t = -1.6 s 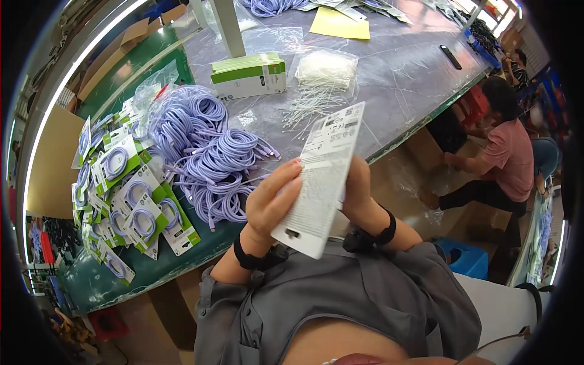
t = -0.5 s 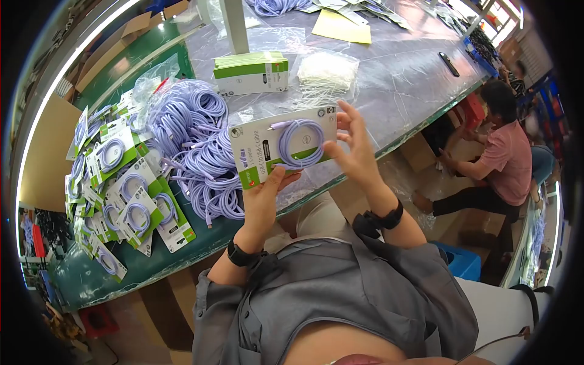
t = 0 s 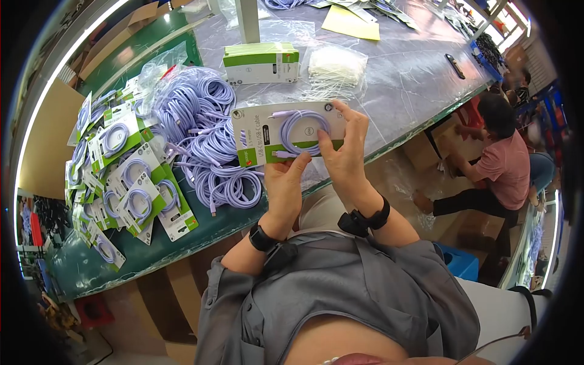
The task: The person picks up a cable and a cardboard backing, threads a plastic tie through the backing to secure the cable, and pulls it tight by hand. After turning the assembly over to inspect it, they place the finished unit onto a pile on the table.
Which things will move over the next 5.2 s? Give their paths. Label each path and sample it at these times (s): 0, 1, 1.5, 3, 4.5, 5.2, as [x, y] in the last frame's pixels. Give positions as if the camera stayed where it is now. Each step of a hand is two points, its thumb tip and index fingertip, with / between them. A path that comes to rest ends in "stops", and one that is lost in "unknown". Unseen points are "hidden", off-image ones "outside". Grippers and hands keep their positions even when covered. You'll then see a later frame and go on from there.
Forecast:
green and white card with coiled purple cable: [288, 133] [304, 148] [287, 141] [307, 122] [302, 119] [300, 120]
left hand: [305, 154]/[294, 141] [298, 167]/[302, 155] [295, 171]/[284, 153] [285, 137]/[305, 137] [310, 144]/[306, 128] [311, 146]/[306, 130]
right hand: [324, 133]/[337, 102] [313, 150]/[298, 134] [311, 158]/[317, 145] [339, 142]/[341, 137] [356, 145]/[361, 131] [339, 156]/[338, 149]

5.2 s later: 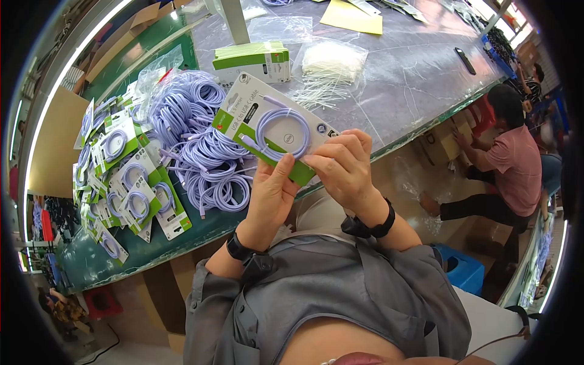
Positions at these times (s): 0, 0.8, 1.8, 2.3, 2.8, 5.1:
green and white card with coiled purple cable: [274, 128] [261, 139] [346, 221] [345, 228] [351, 231] [291, 174]
left hand: [286, 155]/[283, 137] [295, 172]/[284, 150] [319, 196]/[317, 180] [318, 198]/[319, 186] [329, 202]/[330, 192] [294, 172]/[288, 154]
right hand: [316, 166]/[312, 159] [326, 155]/[326, 154] [317, 169]/[290, 166] [315, 169]/[288, 169] [326, 163]/[298, 166] [318, 173]/[315, 161]

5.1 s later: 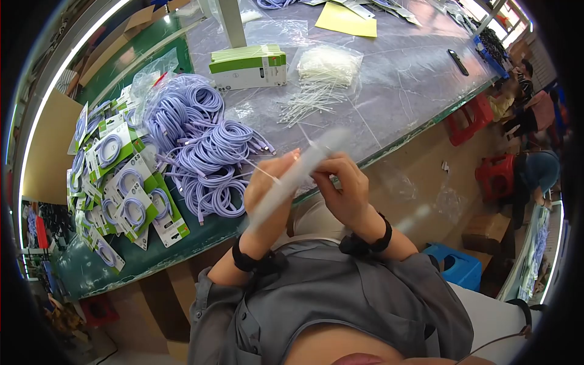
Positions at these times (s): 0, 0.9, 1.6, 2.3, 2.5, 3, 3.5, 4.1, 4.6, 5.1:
green and white card with coiled purple cable: [294, 178] [262, 134] [276, 142] [296, 158] [299, 161] [347, 203] [345, 203] [346, 202] stops
left hand: [296, 176]/[290, 158] [287, 169]/[277, 151] [290, 168]/[283, 162] [292, 171]/[286, 154] [294, 175]/[286, 155] [312, 195]/[316, 185] [312, 196]/[315, 186] [312, 195]/[316, 187] [309, 195]/[314, 189] [312, 196]/[317, 184]
right hand: [321, 176]/[318, 164] [311, 164]/[308, 157] [310, 167]/[309, 157] [311, 167]/[308, 158] [310, 171]/[308, 160] [315, 201]/[306, 176] [312, 193]/[307, 170] [311, 187]/[311, 165] [311, 184]/[313, 163] [316, 183]/[322, 162]

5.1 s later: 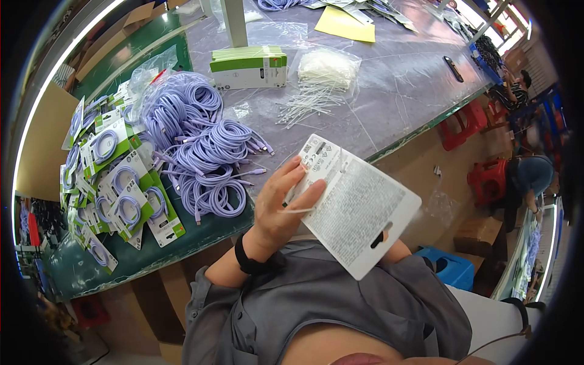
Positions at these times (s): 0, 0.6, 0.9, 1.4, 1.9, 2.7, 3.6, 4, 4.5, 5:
green and white card with coiled purple cable: [349, 204] [278, 138] [280, 139] [280, 144] [267, 148] [272, 197] [261, 157] [278, 166] [324, 171] [334, 189]
left hand: [313, 195]/[320, 183] [291, 183]/[286, 157] [291, 184]/[288, 155] [286, 178]/[285, 157] [275, 179]/[270, 157] [268, 205]/[266, 196] [244, 177]/[254, 163] [262, 188]/[273, 175] [310, 189]/[312, 181] [323, 204]/[327, 190]
right hand: [316, 183]/[322, 163] [307, 175]/[303, 145] [300, 174]/[299, 147] [301, 179]/[297, 157] [314, 141]/[310, 128] [269, 196]/[262, 190] [273, 196]/[268, 182] [281, 197]/[277, 181] [350, 174]/[346, 169] [353, 169]/[343, 164]

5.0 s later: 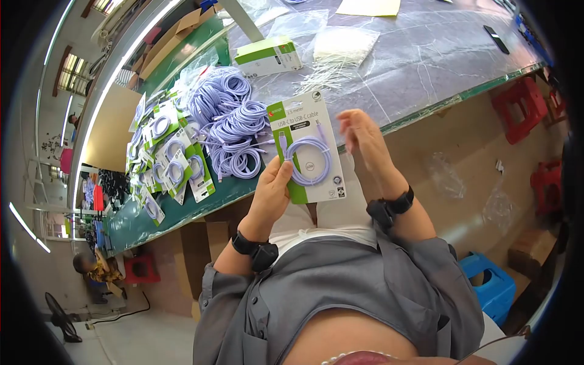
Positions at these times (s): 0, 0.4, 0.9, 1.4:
green and white card with coiled purple cable: [306, 149] [290, 157] [246, 144] [132, 131]
left hand: [289, 161]/[302, 150] [272, 167]/[289, 158] [218, 158]/[229, 147] [137, 136]/[138, 132]
right hand: [334, 132]/[329, 129] [294, 170]/[289, 155] [265, 143]/[262, 138] [249, 120]/[244, 114]

